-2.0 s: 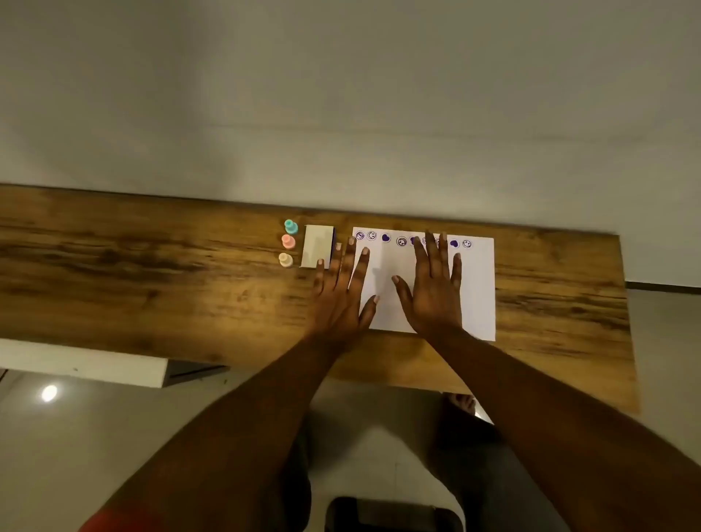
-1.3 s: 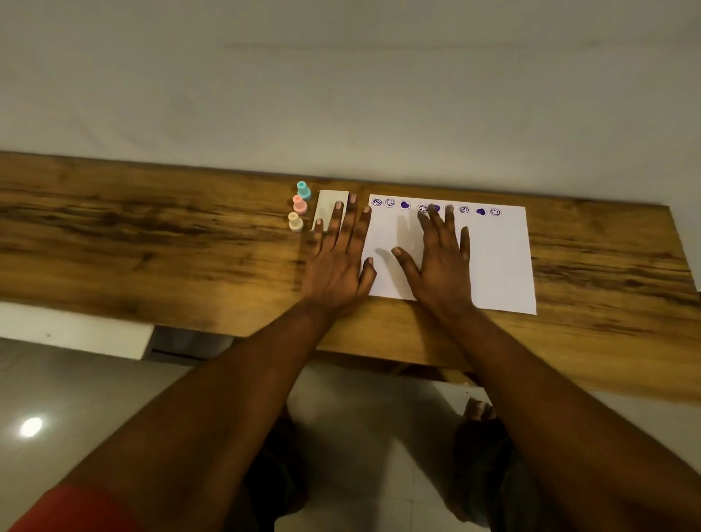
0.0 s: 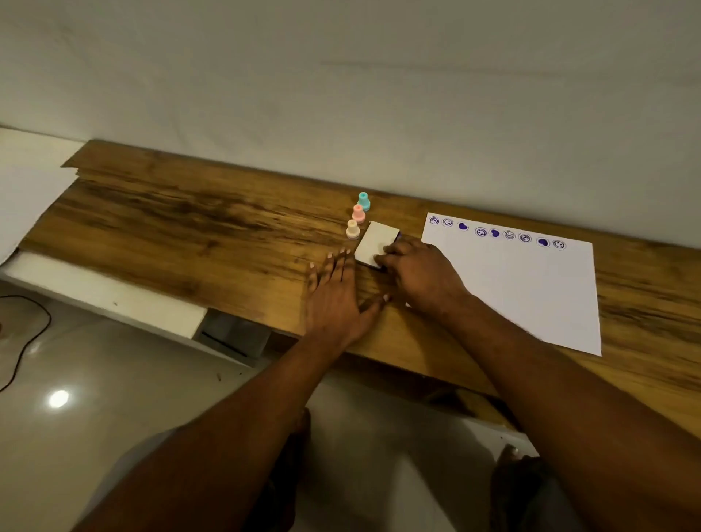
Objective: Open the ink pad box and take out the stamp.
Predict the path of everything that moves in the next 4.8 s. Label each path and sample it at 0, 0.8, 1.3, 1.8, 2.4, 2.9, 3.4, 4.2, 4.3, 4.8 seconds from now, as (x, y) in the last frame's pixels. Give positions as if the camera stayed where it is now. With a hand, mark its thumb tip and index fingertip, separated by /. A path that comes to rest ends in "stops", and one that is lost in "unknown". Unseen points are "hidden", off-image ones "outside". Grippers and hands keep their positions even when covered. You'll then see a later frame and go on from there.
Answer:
purple ink pad with white lid: (377, 245) (358, 299) (358, 306) (356, 309) (360, 303) stops
cream stamp: (353, 228) (353, 228) (353, 228) (353, 228) (353, 228) (353, 228) (353, 228) (351, 244) (342, 240) (337, 255)
left hand: (387, 292)/(348, 249) (350, 324)/(335, 283) (346, 328)/(337, 285) (342, 333)/(327, 278) (343, 332)/(323, 274) (345, 331)/(324, 276) (342, 330)/(323, 274) (326, 299)/(300, 255) (326, 290)/(300, 251) (336, 268)/(320, 252)
right hand: (387, 275)/(374, 252) (368, 304)/(350, 261) (371, 314)/(354, 281) (363, 283)/(359, 281) (371, 267)/(362, 250) (365, 271)/(358, 252) (361, 254)/(363, 237) (344, 243)/(346, 231) (334, 242)/(341, 231) (329, 258)/(333, 249)

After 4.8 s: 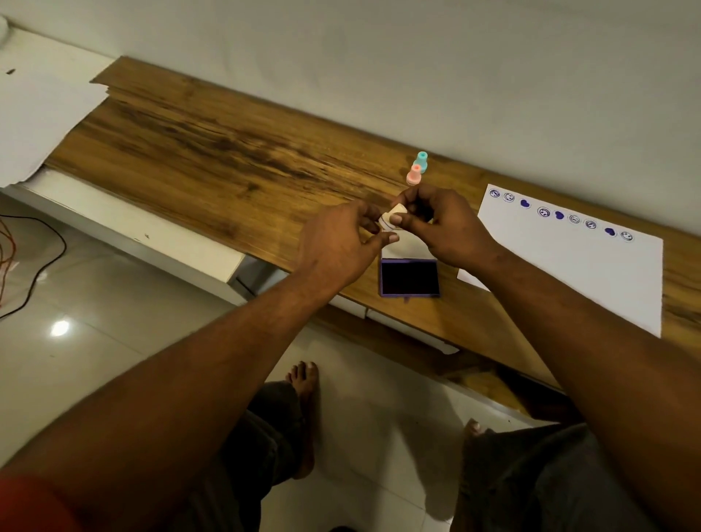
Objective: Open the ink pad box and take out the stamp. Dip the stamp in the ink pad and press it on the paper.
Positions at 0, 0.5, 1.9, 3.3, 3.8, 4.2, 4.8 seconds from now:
cream stamp: (394, 215) (398, 221) (414, 264) (408, 263) (652, 222) (654, 237) (657, 237)
round cream stamp cap: (387, 224) (390, 229) hidden hidden (358, 253) stops
left hand: (398, 228)/(380, 209) (401, 229)/(388, 216) (401, 287)/(390, 242) (407, 294)/(391, 253) (572, 315)/(553, 255) (614, 318)/(596, 269) (619, 305)/(587, 271)
right hand: (391, 215)/(394, 207) (398, 217)/(405, 228) (410, 264)/(421, 255) (405, 260)/(419, 258) (673, 210)/(666, 241) (675, 226)/(670, 254) (658, 228)/(666, 250)

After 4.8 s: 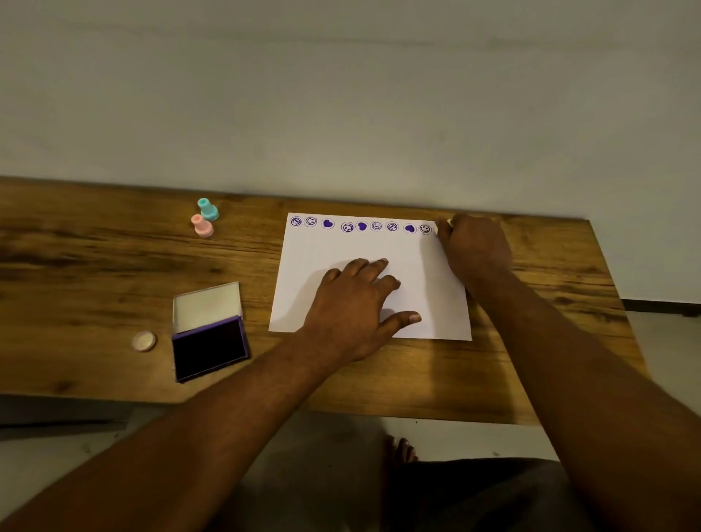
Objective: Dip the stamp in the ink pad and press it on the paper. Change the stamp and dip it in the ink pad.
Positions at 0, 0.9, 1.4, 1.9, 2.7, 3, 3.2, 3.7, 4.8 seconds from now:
cream stamp: (450, 223) (477, 213) (496, 206) (408, 205) (136, 333) (129, 339) (127, 338) (124, 348) (129, 332)
left hand: (416, 310)/(396, 277) (422, 312)/(398, 276) (418, 317)/(396, 279) (391, 306)/(372, 264) (144, 364)/(132, 331) (141, 356)/(130, 327) (139, 354)/(128, 326) (143, 352)/(129, 331) (133, 354)/(121, 329)
right hand: (442, 217)/(459, 233) (445, 226)/(442, 233) (500, 205)/(490, 218) (421, 195)/(404, 225) (133, 342)/(131, 323) (128, 345)/(121, 326) (129, 344)/(120, 327) (116, 347)/(106, 332) (119, 340)/(128, 314)

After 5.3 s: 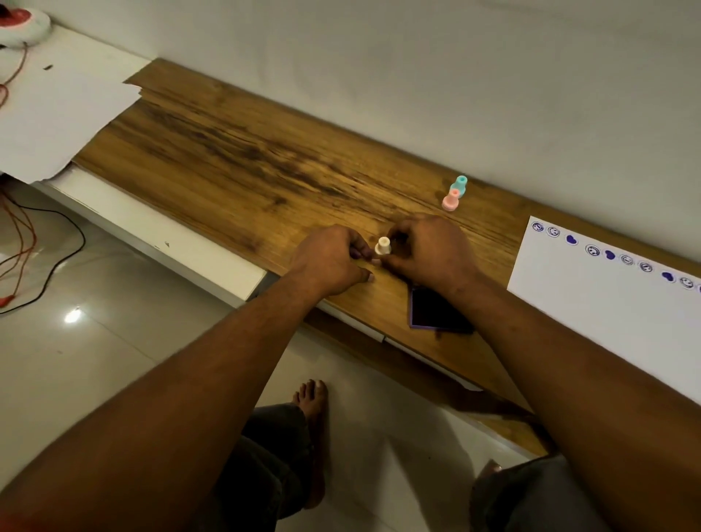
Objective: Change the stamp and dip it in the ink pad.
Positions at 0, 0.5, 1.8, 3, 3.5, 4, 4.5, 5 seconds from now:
pink stamp: (451, 200) (451, 199) (482, 272) (444, 281) (449, 287) (470, 283) (493, 279) (519, 274)
left hand: (375, 275)/(371, 252) (361, 254)/(359, 238) (493, 279)/(475, 279) (386, 299)/(378, 278) (393, 292)/(378, 258) (443, 320)/(429, 276) (438, 317)/(430, 275) (463, 320)/(446, 264)
right hand: (375, 253)/(388, 234) (457, 206)/(455, 184) (499, 259)/(485, 295) (432, 285)/(441, 276) (440, 287)/(455, 285) (442, 280)/(464, 281) (448, 314)/(460, 296) (512, 271)/(523, 286)

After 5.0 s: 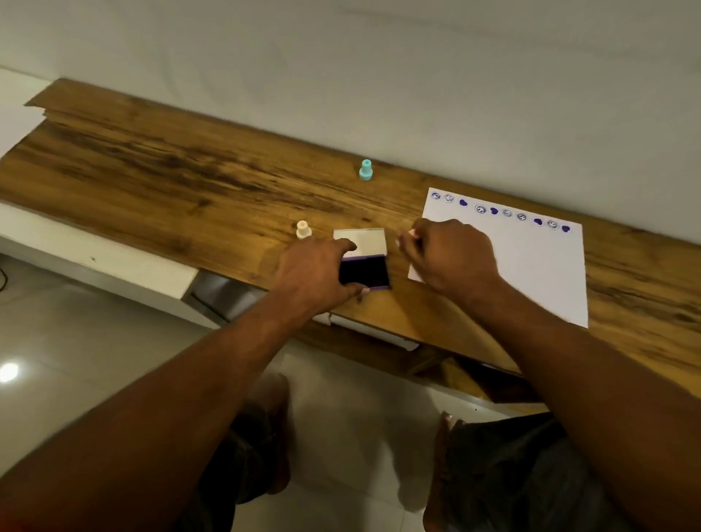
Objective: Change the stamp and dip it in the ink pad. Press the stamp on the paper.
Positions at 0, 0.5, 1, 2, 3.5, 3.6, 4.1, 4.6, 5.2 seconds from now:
pink stamp: (412, 234) (550, 225) (559, 219) (433, 198) (482, 172) (482, 171) (422, 187) (356, 256) (354, 259)
left hand: (372, 280)/(354, 235) (492, 287)/(475, 245) (492, 275)/(467, 228) (471, 281)/(442, 232) (465, 267)/(434, 221) (455, 263)/(427, 219) (373, 278)/(356, 227) (357, 288)/(346, 250) (360, 294)/(344, 254)
right hand: (398, 230)/(416, 243) (546, 223)/(548, 222) (555, 217)/(557, 218) (431, 198)/(436, 199) (485, 165)/(479, 173) (485, 163)/(478, 171) (423, 181)/(420, 188) (351, 255)/(356, 250) (342, 261)/(359, 250)

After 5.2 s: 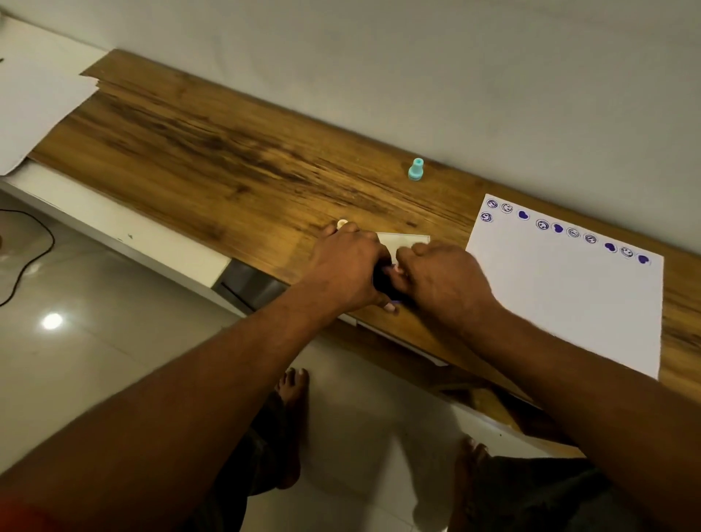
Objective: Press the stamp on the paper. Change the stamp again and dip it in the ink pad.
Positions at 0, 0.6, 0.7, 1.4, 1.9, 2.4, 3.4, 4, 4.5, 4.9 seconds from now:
pink stamp: (398, 268) (453, 243) (462, 239) (520, 213) hidden hidden (576, 190) (425, 214) (344, 263) (340, 263)
left hand: (400, 307)/(386, 260) (402, 308)/(390, 261) (402, 307)/(390, 260) (519, 288)/(512, 242) (514, 290)/(507, 248) (514, 291)/(505, 246) (517, 289)/(506, 248) (369, 267)/(359, 254) (340, 287)/(332, 258) (346, 282)/(334, 253)
right hand: (386, 269)/(404, 258) (390, 286)/(408, 267) (387, 279)/(405, 265) (531, 195)/(521, 224) (527, 168)/(543, 191) (503, 207)/(518, 216) (586, 189)/(570, 208) (421, 217)/(424, 206) (346, 269)/(342, 251) (341, 267)/(338, 252)

